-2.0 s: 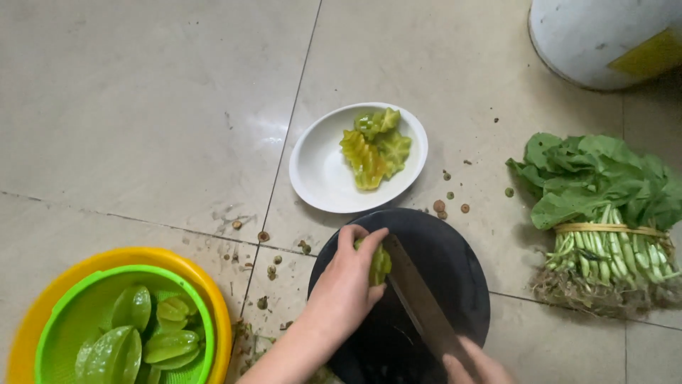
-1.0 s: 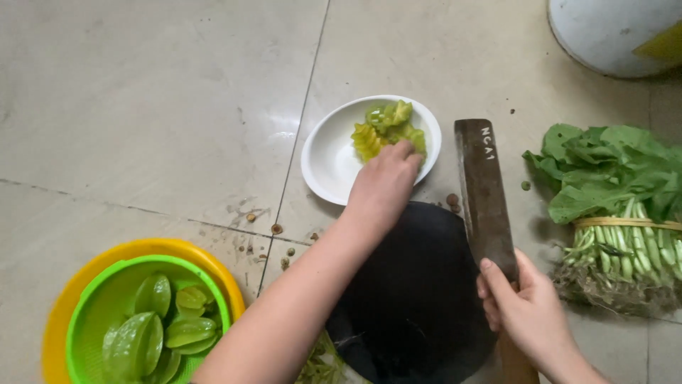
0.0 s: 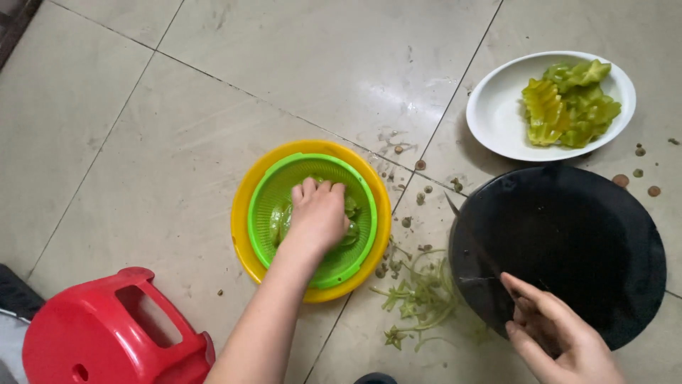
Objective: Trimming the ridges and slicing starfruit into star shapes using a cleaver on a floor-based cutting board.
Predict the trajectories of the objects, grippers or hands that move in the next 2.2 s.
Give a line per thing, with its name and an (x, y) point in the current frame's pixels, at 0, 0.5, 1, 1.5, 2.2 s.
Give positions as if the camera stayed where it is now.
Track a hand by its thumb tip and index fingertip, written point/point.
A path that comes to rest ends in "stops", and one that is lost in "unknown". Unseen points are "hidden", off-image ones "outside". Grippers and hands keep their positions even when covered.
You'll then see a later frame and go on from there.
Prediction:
cleaver: (488, 256) (449, 254) (394, 315) (402, 260) (395, 305)
small yellow-green starfruit: (348, 206) (350, 214) (401, 283) (421, 334) (375, 310)
left hand: (338, 214)/(336, 195) (362, 233)/(346, 206) (391, 328)/(387, 304) (421, 361)/(410, 315) (369, 317)/(365, 280)
right hand: (513, 337)/(505, 287) (481, 339)/(474, 268) (430, 370)/(424, 287) (450, 312)/(424, 283) (445, 364)/(420, 291)

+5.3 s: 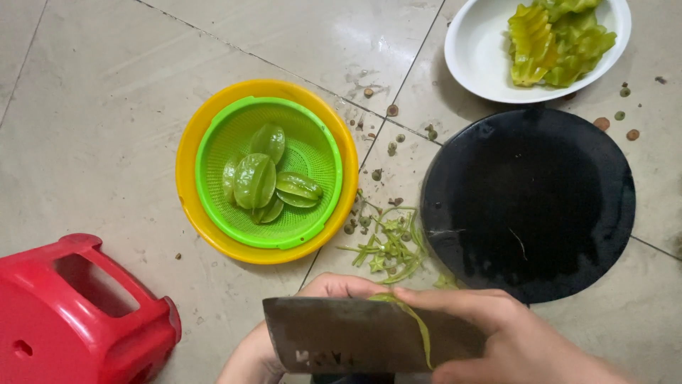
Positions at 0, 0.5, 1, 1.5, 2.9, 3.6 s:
cleaver: (373, 335) (391, 256) (377, 311) (375, 306) (381, 284) (395, 247)
small yellow-green starfruit: hidden (374, 289) (374, 261) (376, 262) (395, 322) (388, 298)
right hand: (439, 377)/(393, 299) (437, 287)/(431, 309) (415, 373)/(400, 276) (415, 368)/(402, 274) (450, 350)/(406, 280) (445, 288)/(408, 278)

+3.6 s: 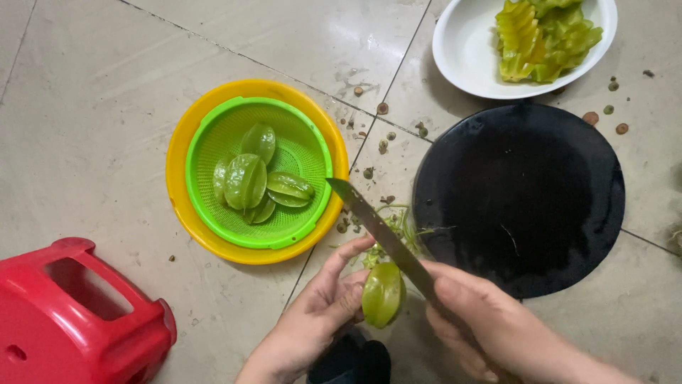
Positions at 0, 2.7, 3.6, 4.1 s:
cleaver: (389, 243) (372, 290) (376, 293) (375, 288)
small yellow-green starfruit: (383, 294) hidden (370, 254) (384, 258)
right hand: (439, 284)/(403, 274) (413, 347)/(394, 271) stops

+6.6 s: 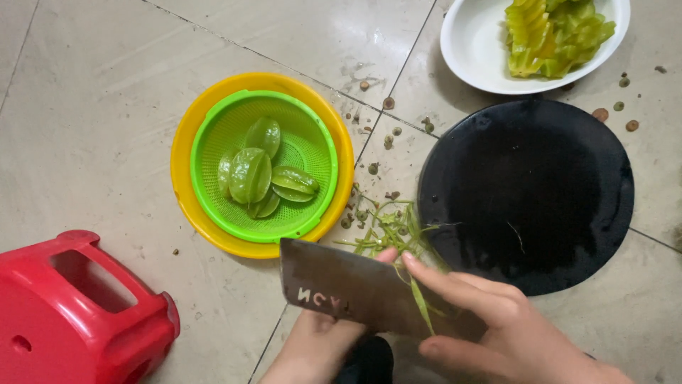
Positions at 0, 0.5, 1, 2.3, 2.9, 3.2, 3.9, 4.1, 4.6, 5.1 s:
cleaver: (375, 292) (372, 304) (378, 278) (378, 296) (564, 227) (545, 233) (536, 219) (525, 210) (530, 220) (533, 218)
small yellow-green starfruit: hidden hidden (432, 359) (360, 334) (498, 182) (501, 184) (501, 174) (510, 171) stops
right hand: (428, 355)/(403, 265) (427, 363)/(398, 266) (430, 338)/(400, 255) (426, 354)/(420, 275) (590, 315)/(582, 292) (583, 316)/(579, 271) (575, 299)/(569, 257) (560, 282)/(550, 244) (577, 309)/(567, 265) (577, 312)/(569, 268)

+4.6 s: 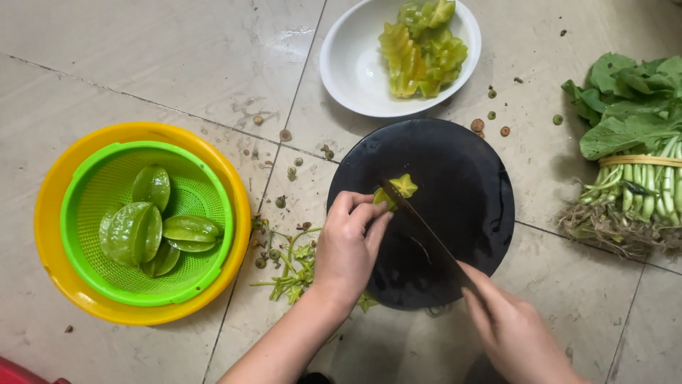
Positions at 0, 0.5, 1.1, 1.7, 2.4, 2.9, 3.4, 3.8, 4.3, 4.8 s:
cleaver: (424, 229) (426, 227) (420, 233) (445, 245) (501, 115) (486, 180) (464, 194) (391, 202) (289, 309) (278, 294)
small yellow-green starfruit: (394, 192) (394, 192) (397, 189) (404, 201) (448, 52) (425, 54) stops
large green starfruit: (134, 233) (134, 233) (134, 233) (134, 233) (134, 233) (134, 233) (176, 229) (232, 247) (280, 266) (304, 314)
left hand: (386, 218)/(382, 210) (387, 217)/(382, 211) (387, 216)/(382, 214) (384, 232)/(405, 173) (437, 83)/(446, 26) (279, 122)/(269, 81) (188, 235)/(148, 207) (214, 268)/(226, 229) (270, 304)/(281, 284) (290, 328)/(287, 287)
right hand: (471, 303)/(457, 265) (471, 306)/(460, 267) (459, 299)/(446, 263) (469, 307)/(468, 283) (513, 192)/(502, 198) (488, 261)/(486, 243) (446, 277)/(454, 250) (402, 275)/(400, 242) (338, 352)/(325, 284) (322, 335)/(318, 264)

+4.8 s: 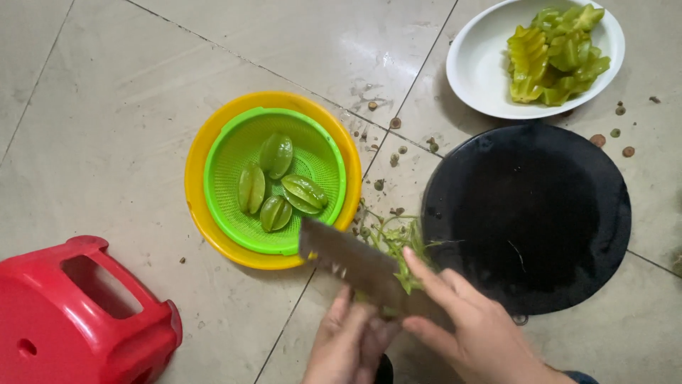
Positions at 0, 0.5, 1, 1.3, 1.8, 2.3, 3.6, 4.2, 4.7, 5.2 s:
cleaver: (368, 272) (373, 281) (366, 296) (363, 299) (368, 286) (382, 269) (373, 273) (379, 290) (374, 315) (367, 297)
large green starfruit: (386, 299) (361, 283) (368, 263) (366, 262) (379, 323) (362, 287) (385, 315) (373, 327) (381, 343) (390, 359)
left hand: (373, 307)/(372, 270) (342, 293)/(340, 253) (336, 288)/(347, 257) (349, 291)/(341, 254) (361, 315)/(369, 295) (348, 283)/(343, 241) (364, 297)/(383, 271) (355, 296)/(371, 289) unknown
right hand: (408, 321)/(409, 252) (419, 332)/(394, 281) (408, 355)/(394, 277) (411, 361)/(396, 282) (418, 350)/(401, 272) (441, 339)/(415, 269) (438, 347)/(409, 268) (449, 359)/(408, 277) (440, 376)/(403, 274) (431, 352)/(401, 295)

